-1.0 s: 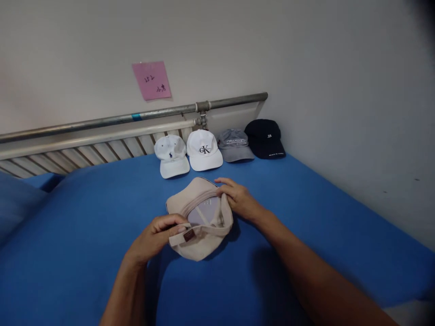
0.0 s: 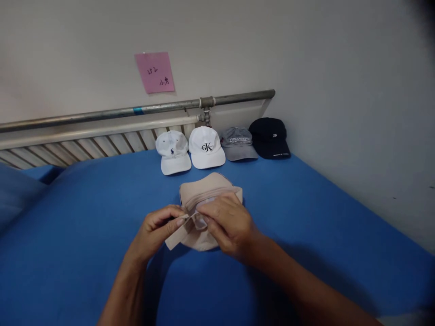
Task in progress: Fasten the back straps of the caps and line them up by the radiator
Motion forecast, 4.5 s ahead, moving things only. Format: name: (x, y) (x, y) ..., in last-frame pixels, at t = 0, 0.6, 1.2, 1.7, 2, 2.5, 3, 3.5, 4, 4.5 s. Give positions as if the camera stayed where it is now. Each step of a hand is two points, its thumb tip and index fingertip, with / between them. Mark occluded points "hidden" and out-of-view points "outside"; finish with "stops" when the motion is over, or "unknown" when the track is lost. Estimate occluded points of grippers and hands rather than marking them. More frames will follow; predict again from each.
beige baseball cap: (207, 211) (204, 216) (204, 217) (204, 217) (203, 217) (202, 225) (200, 229) stops
left hand: (183, 221)/(187, 223) (191, 224)/(192, 230) (184, 264)/(197, 231) (193, 234)/(190, 240) (195, 232)/(189, 239) (183, 238)/(187, 232) (193, 235)/(191, 236) (192, 249)/(200, 239) (193, 241)/(198, 224) (193, 238)/(194, 225)
right hand: (207, 218)/(196, 213) (204, 227)/(194, 224) (194, 240)/(192, 225) (193, 245)/(194, 232) (194, 243)/(192, 231) (204, 221)/(207, 216) (193, 238)/(185, 234) (199, 239)/(184, 235) (189, 239)/(181, 235) (191, 241)/(196, 243)

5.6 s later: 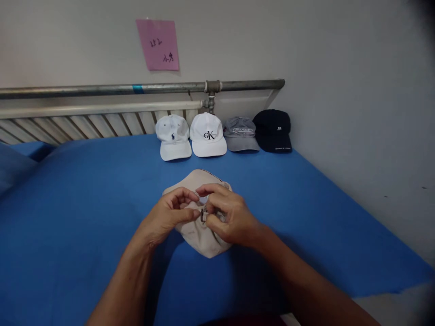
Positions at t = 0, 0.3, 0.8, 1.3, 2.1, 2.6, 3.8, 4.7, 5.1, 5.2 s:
left hand: (200, 213)/(197, 200) (202, 215)/(198, 203) (199, 211)/(195, 199) (199, 210)/(194, 201) (203, 214)/(198, 201) (202, 215)/(196, 202) (197, 215)/(201, 204) (198, 212)/(198, 217) (192, 210)/(197, 210) (191, 210)/(198, 210)
right hand: (211, 214)/(212, 220) (207, 215)/(209, 221) (206, 213)/(204, 212) (200, 215)/(201, 206) (206, 209)/(206, 208) (205, 213)/(204, 209) (206, 215)/(204, 212) (206, 217)/(203, 208) (219, 215)/(213, 211) (219, 217)/(212, 207)

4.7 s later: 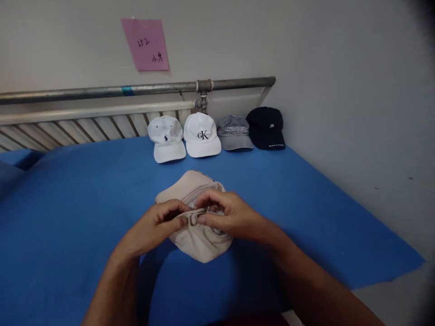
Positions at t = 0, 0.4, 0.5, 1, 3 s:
left hand: (192, 215)/(193, 220) (185, 213)/(191, 212) (185, 214)/(192, 213) (181, 218)/(188, 213) (183, 204)/(180, 210)
right hand: (200, 220)/(197, 211) (213, 217)/(207, 213) (213, 219)/(206, 209) (216, 218)/(214, 217) (219, 200)/(200, 197)

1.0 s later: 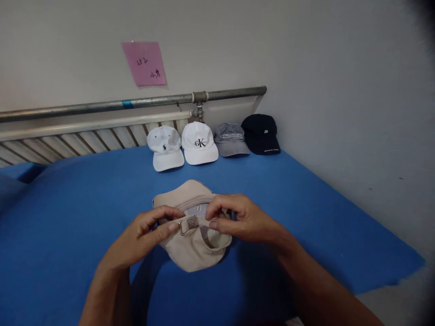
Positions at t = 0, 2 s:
left hand: (179, 225)/(185, 220) (180, 212)/(177, 218)
right hand: (212, 224)/(209, 223) (213, 206)/(195, 204)

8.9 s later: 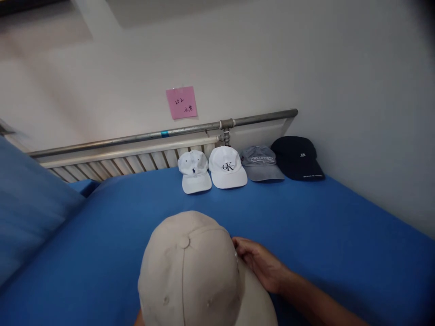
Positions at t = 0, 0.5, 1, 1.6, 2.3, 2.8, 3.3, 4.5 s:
beige baseball cap: (200, 285) (202, 290) (220, 236) (223, 206) (158, 169) (162, 177) stops
right hand: (239, 253)/(236, 253) (239, 257)/(235, 255) (247, 230)/(244, 226) (247, 218)/(245, 217) (229, 233)/(225, 233) (228, 237)/(224, 237) (225, 237)/(223, 239) (225, 240)/(224, 245)

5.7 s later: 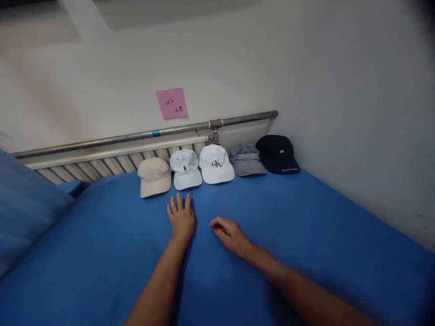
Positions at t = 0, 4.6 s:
right hand: (215, 228)/(211, 231) (233, 190)/(233, 191)

